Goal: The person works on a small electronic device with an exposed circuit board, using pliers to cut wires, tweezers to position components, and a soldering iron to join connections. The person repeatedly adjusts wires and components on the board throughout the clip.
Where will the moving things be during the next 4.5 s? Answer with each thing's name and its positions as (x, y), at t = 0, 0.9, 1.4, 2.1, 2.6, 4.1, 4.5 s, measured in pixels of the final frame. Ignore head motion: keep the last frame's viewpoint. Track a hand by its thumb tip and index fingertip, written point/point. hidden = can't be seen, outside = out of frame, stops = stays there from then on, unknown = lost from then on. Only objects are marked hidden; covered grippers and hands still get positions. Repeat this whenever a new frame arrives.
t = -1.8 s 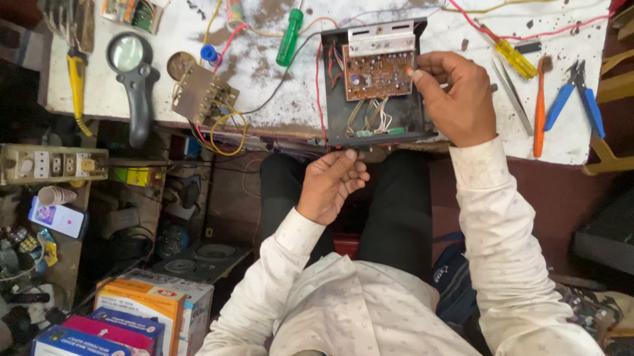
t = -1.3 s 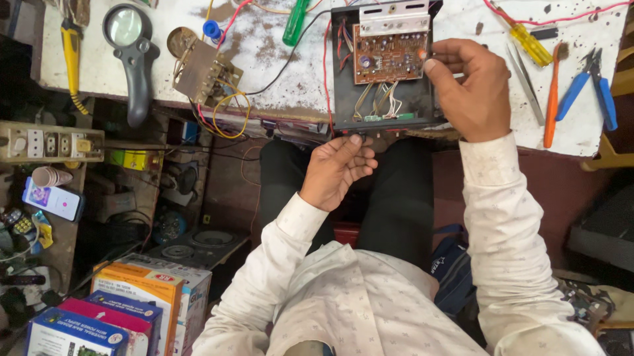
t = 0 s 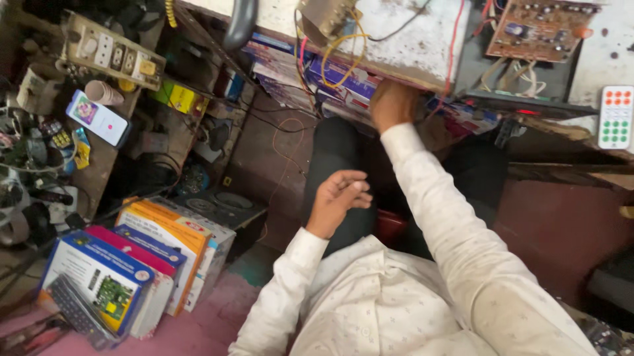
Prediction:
red-handled pliers: hidden (347, 77) (347, 77) (398, 92) (403, 129) (455, 207) (432, 210)
left hand: (358, 184)/(363, 175) (384, 138)/(383, 112) (386, 141)/(390, 117) (393, 131)/(389, 112) (389, 102)/(390, 87) (299, 140)/(309, 131) (376, 94)/(380, 75)
right hand: (376, 79)/(382, 69) (380, 127)/(385, 101) (372, 81)/(371, 72) (438, 57)/(426, 62) (435, 127)/(414, 135) (497, 224)/(475, 238) (469, 229)/(453, 241)

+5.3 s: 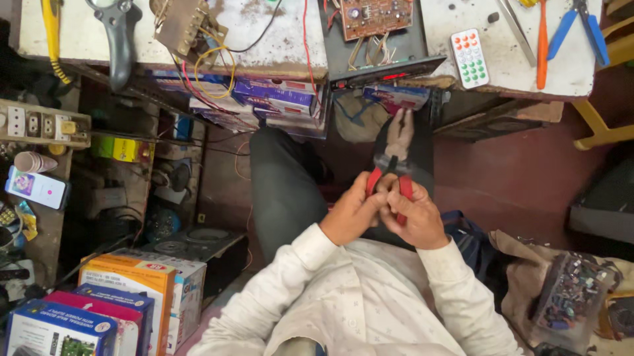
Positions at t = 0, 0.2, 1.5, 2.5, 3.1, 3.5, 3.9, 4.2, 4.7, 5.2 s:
red-handled pliers: (393, 163) (393, 162) (381, 149) (376, 143) (375, 144) (372, 145) (374, 134) (380, 155) hidden hidden
open black amplifier case with circuit board: (376, 30) (376, 30) (376, 30) (373, 24) (371, 25) (368, 24) (373, 20) (378, 20) (375, 16) (386, 26)
left hand: (382, 198)/(382, 188) (378, 202)/(379, 197) (347, 118)/(347, 81) (345, 93)/(369, 75) (351, 106)/(362, 85) (350, 105)/(361, 83) (348, 100)/(361, 74) (355, 96)/(370, 68) (329, 77)/(343, 47) (386, 78)/(384, 75)
right hand: (398, 193)/(398, 205) (393, 193)/(393, 205) (394, 167)/(379, 169) (393, 159)/(378, 169) (385, 153)/(358, 153) (369, 153)/(354, 160) (356, 154)/(364, 162) (372, 180)/(364, 180) (320, 85)/(320, 60) (386, 109)/(379, 106)

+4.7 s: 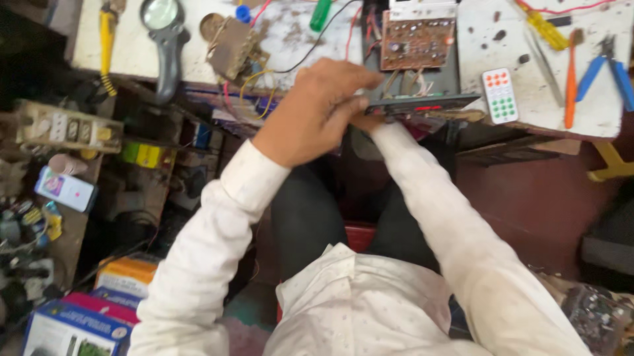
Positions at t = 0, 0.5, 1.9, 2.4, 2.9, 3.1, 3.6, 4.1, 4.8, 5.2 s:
left hand: (361, 103)/(378, 77) (411, 105)/(408, 101) (405, 90)/(406, 81) stops
right hand: (341, 105)/(343, 82) (407, 133)/(400, 129) (407, 104)/(400, 106) (411, 105)/(403, 107) (407, 108)/(401, 109) (411, 105)/(413, 104) (406, 104)/(400, 109) (409, 106)/(405, 110) (412, 107)/(400, 112) (413, 105)/(412, 108)

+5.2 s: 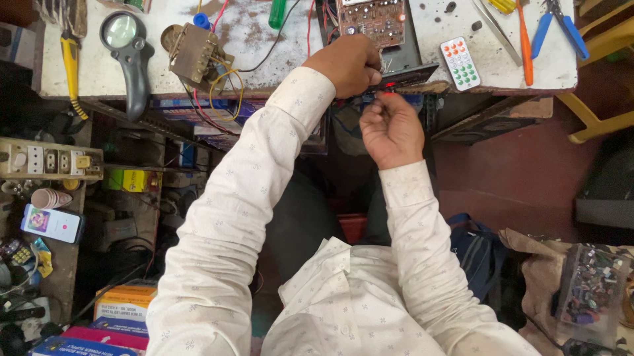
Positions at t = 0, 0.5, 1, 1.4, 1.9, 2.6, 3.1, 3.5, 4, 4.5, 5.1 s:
open black amplifier case with circuit board: (373, 36) (373, 35) (372, 35) (368, 36) (369, 36) (374, 40) (382, 56) (389, 68) (390, 70) (397, 76) (390, 70)
left hand: (375, 80)/(377, 69) (373, 79)/(375, 69) (370, 80)/(371, 72) (367, 83)/(371, 74) (370, 84)/(372, 74) (338, 134)/(337, 113) (352, 97)/(371, 84) (373, 111)/(374, 115) (373, 111)/(376, 113) (381, 117)/(380, 115) (365, 111)/(385, 109)
right hand: (386, 92)/(385, 95) (377, 94)/(376, 99) (378, 93)/(377, 99) (377, 94)/(369, 100) (376, 100)/(375, 109) (447, 90)/(459, 67) (393, 135)/(420, 106) (397, 146)/(423, 122) (397, 149)/(425, 127) (403, 158)/(428, 140) (395, 146)/(420, 121)

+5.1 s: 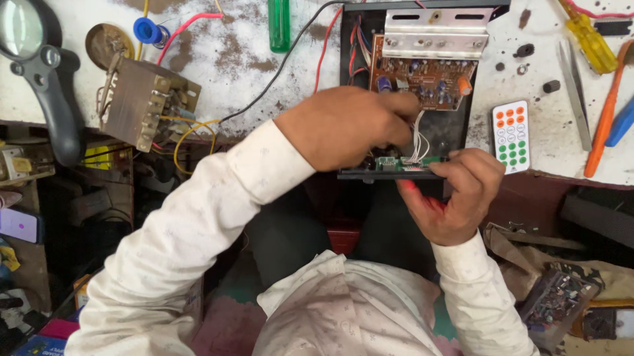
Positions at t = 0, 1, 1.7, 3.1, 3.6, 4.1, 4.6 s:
open black amplifier case with circuit board: (416, 94) (415, 95) (415, 93) (422, 80) stops
small potentiometer with wires: (388, 150) (388, 151) (386, 147) (439, 93) (436, 91) (431, 93) (436, 97)
left hand: (374, 141)/(400, 144) (373, 151)/(375, 146) (370, 150)/(395, 144) (417, 105)/(421, 95) (421, 100)/(419, 99) (413, 104)/(409, 98) (415, 106)/(426, 86)
right hand: (402, 172)/(439, 163) (402, 170)/(436, 167) (403, 172)/(436, 160) (450, 101)/(454, 81) (446, 101)/(451, 92) (446, 96)/(448, 82) (448, 97)/(444, 90)

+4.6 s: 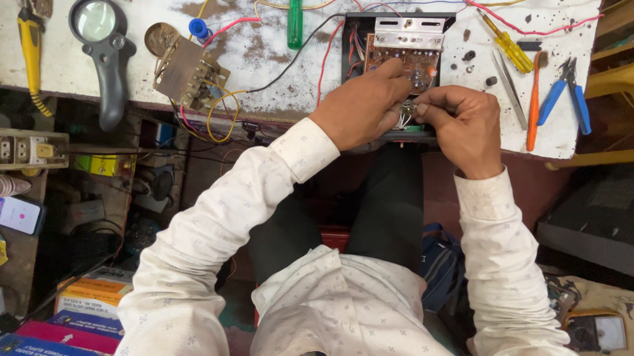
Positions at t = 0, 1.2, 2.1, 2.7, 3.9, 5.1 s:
left hand: (395, 111)/(403, 95) (406, 99)/(402, 91) (404, 102)/(408, 80) (399, 108)/(390, 105) (393, 109)/(389, 105) (83, 69)/(64, 69)
right hand: (421, 107)/(417, 102) (428, 102)/(422, 84) (422, 109)/(416, 98) (418, 109)/(414, 98) (413, 109)/(408, 97) (478, 133)/(473, 130)

